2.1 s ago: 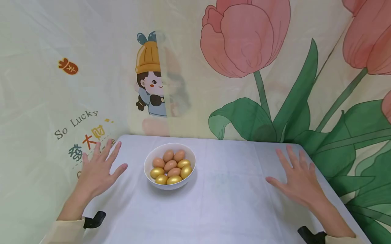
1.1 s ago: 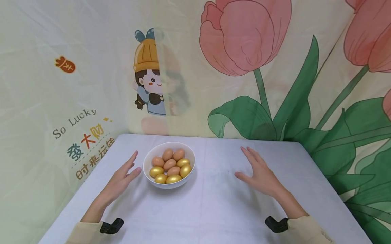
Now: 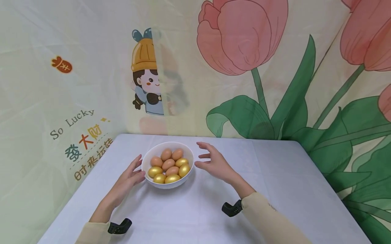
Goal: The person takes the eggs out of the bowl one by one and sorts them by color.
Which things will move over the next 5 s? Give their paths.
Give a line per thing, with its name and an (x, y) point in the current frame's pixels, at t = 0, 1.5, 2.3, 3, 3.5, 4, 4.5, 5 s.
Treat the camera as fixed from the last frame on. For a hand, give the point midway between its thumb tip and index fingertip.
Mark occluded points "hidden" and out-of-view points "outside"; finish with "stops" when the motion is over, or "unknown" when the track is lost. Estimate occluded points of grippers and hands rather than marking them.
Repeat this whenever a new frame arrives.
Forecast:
brown egg: (156, 162) (156, 162) (156, 162) (154, 163) (154, 163) (159, 159) (172, 154) (191, 152)
right hand: (194, 153) (161, 156) (154, 160) (151, 163) (151, 162) (156, 157) (169, 152) (190, 150)

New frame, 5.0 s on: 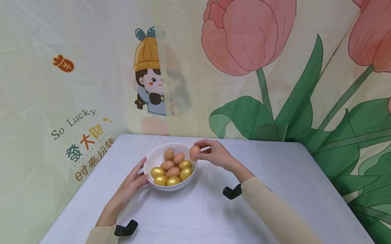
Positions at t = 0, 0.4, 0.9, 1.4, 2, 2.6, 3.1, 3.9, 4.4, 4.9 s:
brown egg: (195, 153) (213, 155) (214, 162) (213, 164) (212, 163) (210, 162) stops
right hand: (193, 151) (211, 153) (213, 160) (213, 162) (211, 161) (211, 160) (212, 160) (210, 153) (189, 152) (174, 152)

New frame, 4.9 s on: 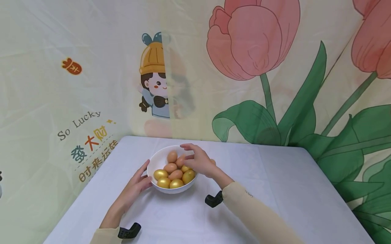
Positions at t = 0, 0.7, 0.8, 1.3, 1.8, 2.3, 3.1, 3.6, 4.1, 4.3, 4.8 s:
brown egg: (172, 157) (172, 157) (170, 157) (167, 159) (164, 159) (162, 159) (178, 154) (197, 156) (216, 159) (221, 160) (224, 164)
right hand: (178, 154) (170, 156) (169, 156) (165, 159) (162, 158) (160, 158) (174, 153) (194, 153) (213, 157) (219, 158) (223, 162)

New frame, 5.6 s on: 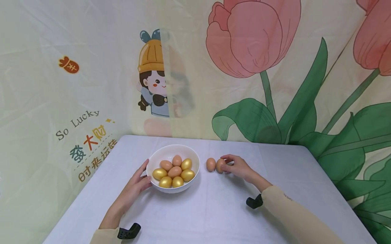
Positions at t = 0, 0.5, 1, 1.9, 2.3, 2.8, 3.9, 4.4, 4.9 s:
right hand: (219, 163) (220, 163) (220, 163) (220, 163) (223, 162) (220, 156) (178, 159) (170, 158) (164, 161)

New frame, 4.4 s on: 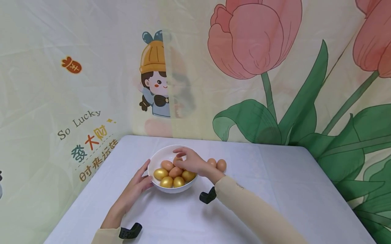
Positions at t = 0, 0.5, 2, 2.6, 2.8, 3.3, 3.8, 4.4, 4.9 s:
brown egg: (167, 165) (166, 165) (163, 163) (170, 158) (175, 157) (199, 152) (223, 158) (233, 163) (234, 167)
right hand: (171, 158) (166, 161) (159, 163) (166, 156) (171, 155) (196, 149) (220, 156) (231, 161) (232, 164)

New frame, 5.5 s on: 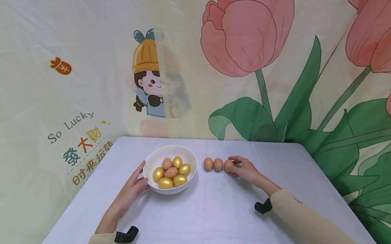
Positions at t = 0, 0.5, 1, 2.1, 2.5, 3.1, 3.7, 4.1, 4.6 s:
right hand: (227, 164) (226, 164) (226, 164) (223, 160) (207, 161) (181, 159) (170, 159) (166, 159) (161, 163)

